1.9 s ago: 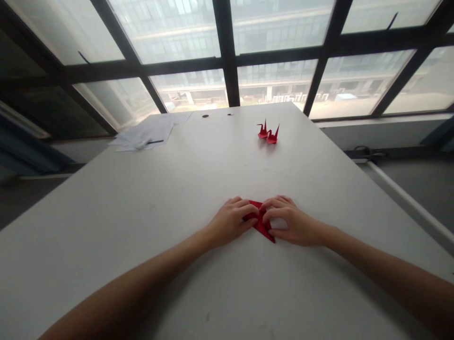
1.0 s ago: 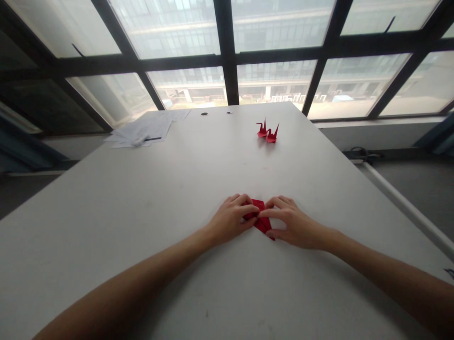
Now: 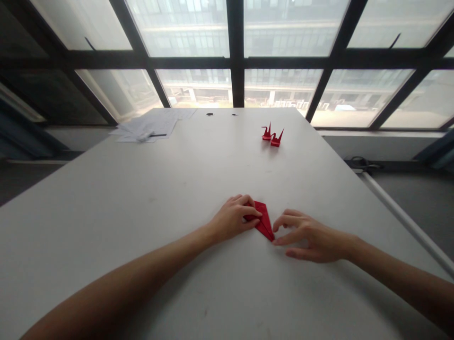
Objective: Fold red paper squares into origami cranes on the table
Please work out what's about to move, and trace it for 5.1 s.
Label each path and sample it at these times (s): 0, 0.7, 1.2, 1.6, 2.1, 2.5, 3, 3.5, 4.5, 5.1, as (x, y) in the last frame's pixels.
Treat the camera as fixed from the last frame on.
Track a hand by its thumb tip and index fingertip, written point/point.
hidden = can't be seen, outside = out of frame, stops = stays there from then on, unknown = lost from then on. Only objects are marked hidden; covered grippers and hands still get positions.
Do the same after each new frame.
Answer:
left hand: (258, 221)/(262, 219) (265, 271)/(271, 225) (252, 246)/(261, 210) (266, 251)/(269, 214) (256, 226)/(260, 203) (257, 224)/(255, 217) (253, 223)/(246, 218) (253, 223)/(253, 215) (245, 206)/(249, 207) (248, 201)/(250, 204)
right hand: (286, 253)/(272, 248) (275, 250)/(263, 234) (276, 245)/(261, 234) (275, 246)/(261, 234) (275, 243)/(260, 229) (269, 227)/(258, 208) (279, 209)/(271, 215) (271, 224)/(266, 214) (271, 208)/(270, 207) (271, 202)/(269, 207)

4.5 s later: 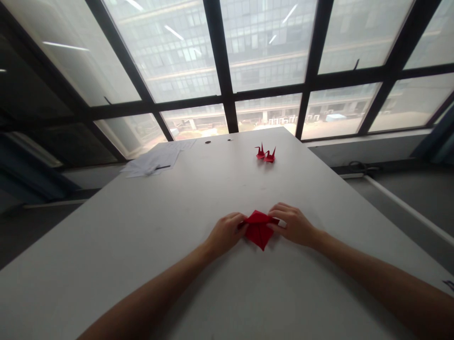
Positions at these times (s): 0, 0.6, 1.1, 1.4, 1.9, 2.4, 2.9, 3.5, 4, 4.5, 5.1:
partly folded red paper: (259, 230) (259, 231) (251, 235) (252, 236) (253, 233) (259, 229) (263, 227) (264, 227) (262, 228) (263, 227) (256, 233)
left hand: (245, 224)/(249, 225) (247, 220)/(249, 222) (246, 218)/(245, 225) (247, 221)/(247, 226) (247, 217)/(254, 206) (261, 240)/(266, 220) (258, 242)/(270, 232) (258, 244)/(271, 235) (260, 246)/(273, 236) (257, 245)/(272, 238) (243, 223)/(251, 214)
right hand: (269, 224)/(268, 223) (268, 218)/(268, 223) (266, 228)/(257, 216) (264, 233)/(256, 209) (264, 226)/(257, 213) (265, 219)/(264, 215) (271, 211)/(269, 206) (273, 216)/(268, 200) (267, 238)/(258, 215) (273, 221)/(274, 203) (267, 233)/(259, 214)

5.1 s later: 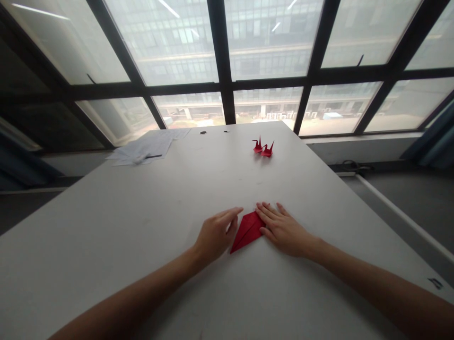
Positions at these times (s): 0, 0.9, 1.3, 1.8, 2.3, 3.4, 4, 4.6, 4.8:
partly folded red paper: (250, 230) (253, 221) (255, 218) (252, 220) (248, 218) (253, 217) (252, 220) stops
left hand: (237, 218)/(246, 210) (245, 236)/(251, 214) (245, 233)/(256, 225) (243, 223)/(250, 221) (241, 209)/(246, 211) (244, 223)/(251, 220) (245, 225)/(247, 209) (237, 217)/(244, 209) (234, 216)/(241, 204)
right hand: (261, 229)/(254, 210) (262, 224)/(261, 203) (267, 215)/(258, 205) (265, 215)/(261, 216) (259, 224)/(250, 215) (260, 220)/(256, 214) (261, 226)/(258, 232) (262, 237)/(259, 242) (263, 245)/(262, 247)

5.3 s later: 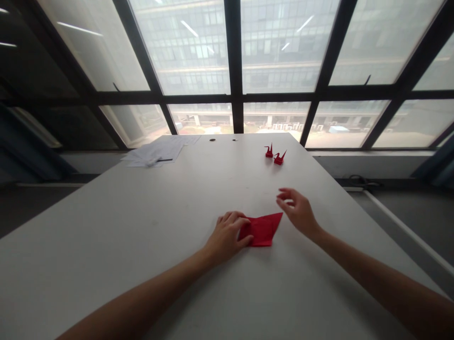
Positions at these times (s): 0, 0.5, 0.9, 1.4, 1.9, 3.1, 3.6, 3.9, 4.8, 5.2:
red origami crane: (269, 153) (269, 153) (266, 149) (257, 153) (252, 153) (234, 182) (234, 182) (234, 182) (234, 190) (233, 189)
red origami crane: (279, 160) (278, 159) (277, 159) (270, 161) (261, 161) (256, 188) (263, 185) (261, 185) (249, 189) (244, 188)
left hand: (250, 238)/(252, 225) (248, 243)/(252, 228) (248, 247)/(252, 229) (251, 243)/(253, 228) (253, 244)/(254, 228) (252, 241)/(253, 226) (252, 239)/(254, 226) (232, 206)/(234, 196) (234, 193)/(230, 195) (231, 187)/(229, 186)
right hand: (277, 199)/(278, 190) (280, 150)/(284, 150) (272, 148)/(272, 151) (268, 148)/(264, 155) (257, 144)/(255, 154) (249, 169)/(243, 180) (259, 166)/(259, 168) (271, 172)/(270, 170) (253, 186)/(252, 187) (249, 184)/(247, 186)

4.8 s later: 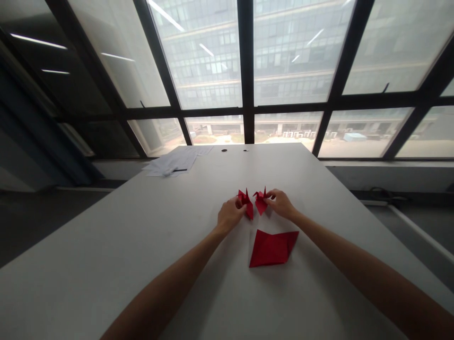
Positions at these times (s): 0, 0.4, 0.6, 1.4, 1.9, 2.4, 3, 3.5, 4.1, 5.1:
partly folded red paper: (272, 248) (272, 248) (272, 248) (272, 248) (274, 247) (276, 252) (275, 250) (275, 244) (276, 246) (284, 243)
left hand: (246, 206)/(242, 208) (243, 199)/(241, 198) (243, 199)/(242, 197) (230, 193)/(231, 192) (267, 255)/(277, 247) (269, 261)/(276, 247) (274, 268)/(274, 257) (268, 255)/(270, 253) (269, 257)/(279, 245) (278, 293)/(277, 248)
right hand: (266, 199)/(264, 199) (261, 197)/(259, 198) (259, 196)/(258, 198) (271, 193)/(269, 191) (287, 245)/(283, 248) (284, 260)/(279, 256) (285, 257)/(279, 251) (286, 251)/(279, 241) (285, 256)/(280, 253) (275, 278)/(271, 242)

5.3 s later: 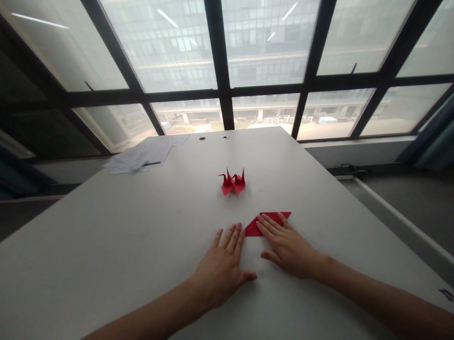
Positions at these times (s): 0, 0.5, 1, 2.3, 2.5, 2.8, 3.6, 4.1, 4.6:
partly folded red paper: (267, 224) (262, 226) (260, 224) (259, 218) (261, 223) (261, 224) (261, 228) (259, 229) (259, 231)
left hand: (256, 276)/(247, 234) (253, 236)/(256, 226) (243, 230)/(251, 218) (244, 222)/(248, 225) (246, 225)/(249, 228) (247, 228)/(256, 221) (249, 227)/(257, 221) (247, 224)/(253, 227) (249, 228)/(252, 207)
right hand: (261, 255)/(255, 223) (268, 230)/(263, 212) (268, 236)/(266, 240) (276, 224)/(271, 227) (279, 223)/(273, 227) (278, 221)/(273, 222) (275, 223)/(264, 216) (272, 221)/(261, 217) (269, 227)/(265, 209)

